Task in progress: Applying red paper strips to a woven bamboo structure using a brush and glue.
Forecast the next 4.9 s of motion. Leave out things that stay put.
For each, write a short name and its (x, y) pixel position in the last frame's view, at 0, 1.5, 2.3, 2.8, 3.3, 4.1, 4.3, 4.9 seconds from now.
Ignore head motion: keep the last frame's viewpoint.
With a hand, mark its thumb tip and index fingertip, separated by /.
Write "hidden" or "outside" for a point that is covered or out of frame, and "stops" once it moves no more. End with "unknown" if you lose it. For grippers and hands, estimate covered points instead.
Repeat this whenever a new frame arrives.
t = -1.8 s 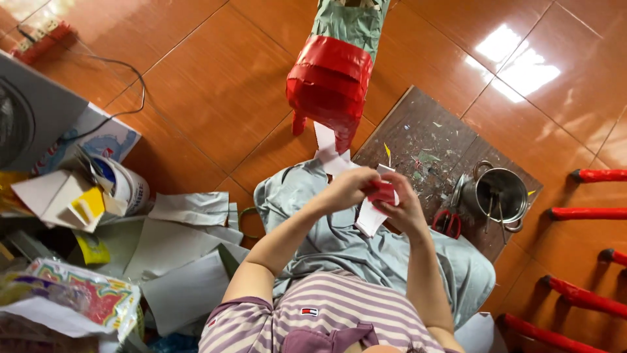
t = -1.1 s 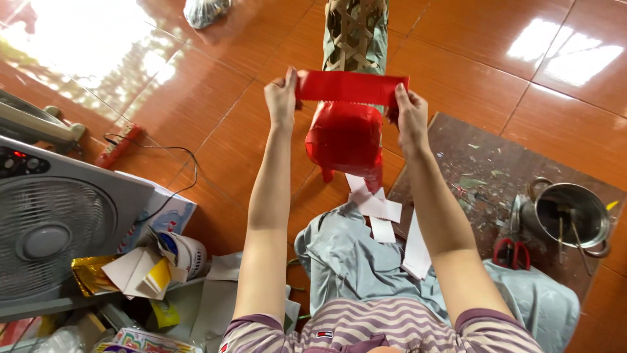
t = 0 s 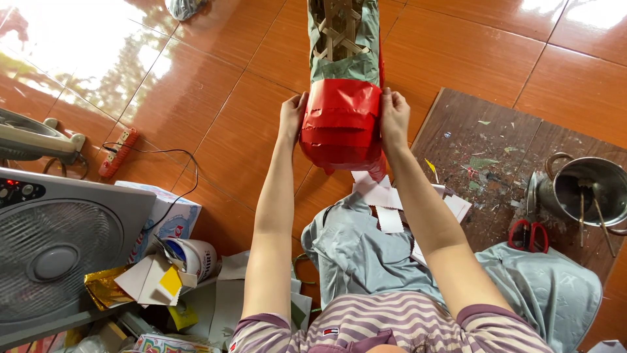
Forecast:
double-stick glue brush: (591, 214) (591, 214) (553, 187) (551, 185) (451, 211) (441, 189) (435, 208) (438, 237)
red paper strip with white back: (344, 94) (318, 91) stops
red paper strip with white back: (446, 218) (446, 218) (446, 218) (373, 220) (400, 206) (422, 184) (425, 183) (428, 184)
left hand: (306, 91)/(314, 97) (278, 152)/(277, 145) (400, 229)/(390, 217) (404, 221)/(399, 220) (421, 219)/(418, 222) (429, 229)/(427, 220) (425, 227)/(427, 218) (414, 212)/(426, 216)
right hand: (388, 89)/(379, 97) (415, 187)/(420, 177) (530, 206)/(566, 184) (548, 192)/(548, 194) (473, 239)/(472, 224) (459, 226)/(455, 202) (458, 246)/(451, 221) (450, 279)/(453, 255)

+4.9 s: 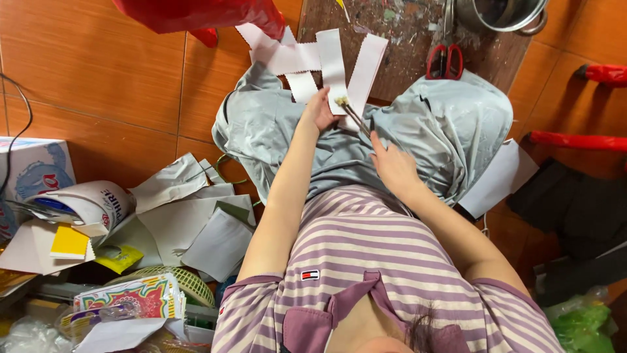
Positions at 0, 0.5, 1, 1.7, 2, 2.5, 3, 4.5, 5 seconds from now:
woven bamboo horse frame partly covered in red paper: (201, 12) (201, 12) (201, 12) (201, 12) outside outside outside outside outside
double-stick glue brush: (357, 120) (420, 78) (489, 33) (507, 38) stops
red paper strip with white back: (332, 69) (336, 71) (327, 109) (310, 127) (335, 121) (332, 134) (319, 152) (144, 21) (168, 12)
left hand: (329, 89)/(342, 90) (322, 73)/(333, 68) (323, 88)/(335, 86) (278, 53)/(278, 53) (254, 22)/(243, 13) (257, 64)/(241, 51) (270, 113)/(261, 103) (44, 8)/(91, 26) (116, 11)/(137, 20)
right hand: (373, 157)/(374, 132) (406, 151)/(404, 133) (483, 81)/(488, 72) (347, 79)/(346, 72) (364, 87)/(364, 81) (355, 99)/(354, 94) (347, 113)/(340, 105) outside outside

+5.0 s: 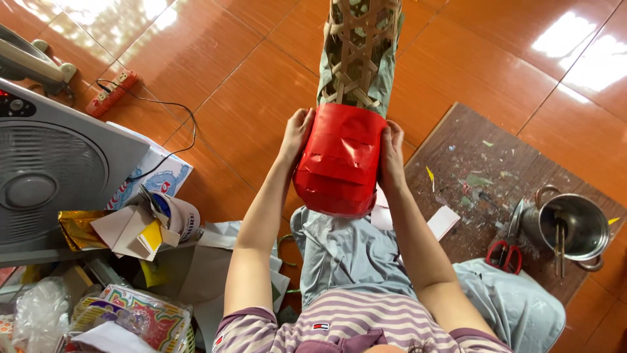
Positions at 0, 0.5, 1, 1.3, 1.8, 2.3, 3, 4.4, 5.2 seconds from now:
double-stick glue brush: (559, 248) (559, 248) (559, 248) (559, 248) (559, 248) (559, 248) (551, 237) (419, 249) (438, 202)
red paper strip with white back: (350, 119) (349, 111) (348, 117) (340, 109) stops
red paper strip with white back: (438, 226) (438, 226) (438, 226) (438, 226) (443, 210) (438, 203) (428, 205) (424, 197) (421, 209)
left hand: (313, 109)/(317, 116) (312, 115)/(314, 107) (309, 116)/(323, 112) (294, 106)/(302, 112) (420, 224)/(415, 215) (406, 229)/(404, 223) (401, 222)/(407, 223) (403, 221)/(410, 224) (398, 229)/(405, 234)
right hand: (390, 126)/(384, 123) (393, 126)/(395, 112) (378, 139)/(382, 118) (387, 162)/(393, 142) (428, 229)/(426, 227) (463, 209)/(466, 204) (546, 267)/(543, 259) (430, 291)/(429, 272) (437, 236)/(440, 219)

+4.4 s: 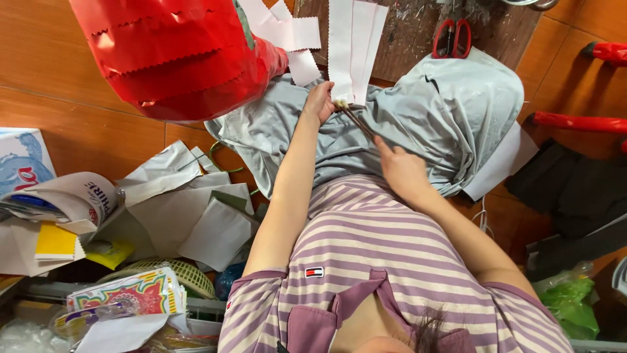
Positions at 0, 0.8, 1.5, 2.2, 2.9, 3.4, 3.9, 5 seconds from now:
double-stick glue brush: (359, 123) (358, 48) (453, 17) (504, 53) stops
red paper strip with white back: (340, 51) (339, 69) (328, 104) (331, 106) (304, 133) (169, 1) outside outside
left hand: (333, 81)/(342, 81) (331, 95)/(341, 95) (326, 112)/(334, 108) (326, 99)/(336, 92) (265, 158)/(265, 145) outside/(33, 35) outside outside
right hand: (385, 156)/(378, 136) (374, 87)/(370, 63) (464, 11)/(449, 17) (336, 130)/(330, 125) (349, 115)/(342, 101) outside outside outside

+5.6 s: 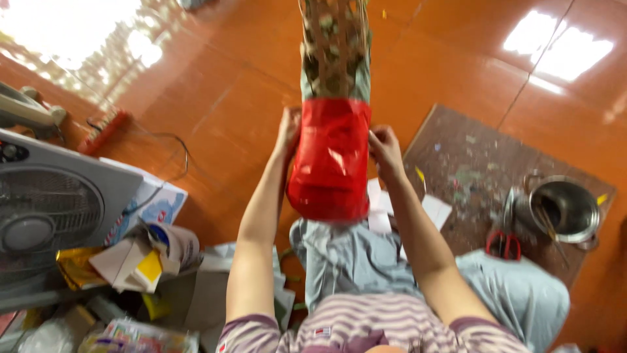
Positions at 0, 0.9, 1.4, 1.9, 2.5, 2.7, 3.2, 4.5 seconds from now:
double-stick glue brush: (551, 230) (551, 230) (551, 230) (551, 230) (551, 230) (551, 230) (510, 212) (521, 219)
red paper strip with white back: (335, 112) (334, 106) (324, 104) stops
red paper strip with white back: (433, 214) (433, 214) (433, 214) (433, 214) (394, 222) (393, 233) (382, 242) (373, 230)
left hand: (297, 106)/(306, 106) (291, 109)/(309, 100) (283, 192)/(316, 181) (386, 235)/(392, 235) (401, 244)/(393, 229) (398, 248)/(395, 236) (391, 246)/(393, 236) (393, 236)/(395, 226)
right hand: (370, 130)/(371, 133) (366, 126)/(364, 106) (450, 224)/(447, 224) (399, 251)/(407, 240) (400, 236)/(403, 223) (395, 242)/(402, 215) (504, 221)/(517, 213) (533, 232)/(523, 230)

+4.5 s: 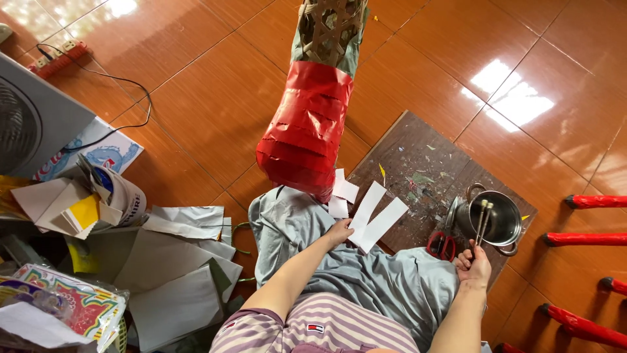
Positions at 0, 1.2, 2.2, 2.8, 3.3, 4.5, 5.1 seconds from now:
double-stick glue brush: (481, 227) (398, 210) (394, 242) (406, 249) (407, 195) (483, 237) (486, 233)
red paper strip with white back: (366, 211) (398, 193) (413, 190) (416, 192) (419, 195) (388, 214) (386, 215)
left hand: (358, 227)/(360, 218) (365, 234)/(369, 232) (368, 222)/(374, 226) stops
right hand: (479, 243)/(471, 240) (400, 236)/(400, 232) (396, 291)/(393, 270) (414, 294)/(409, 275) (405, 228)/(405, 212) (496, 245)/(482, 233) (370, 257)/(365, 245)

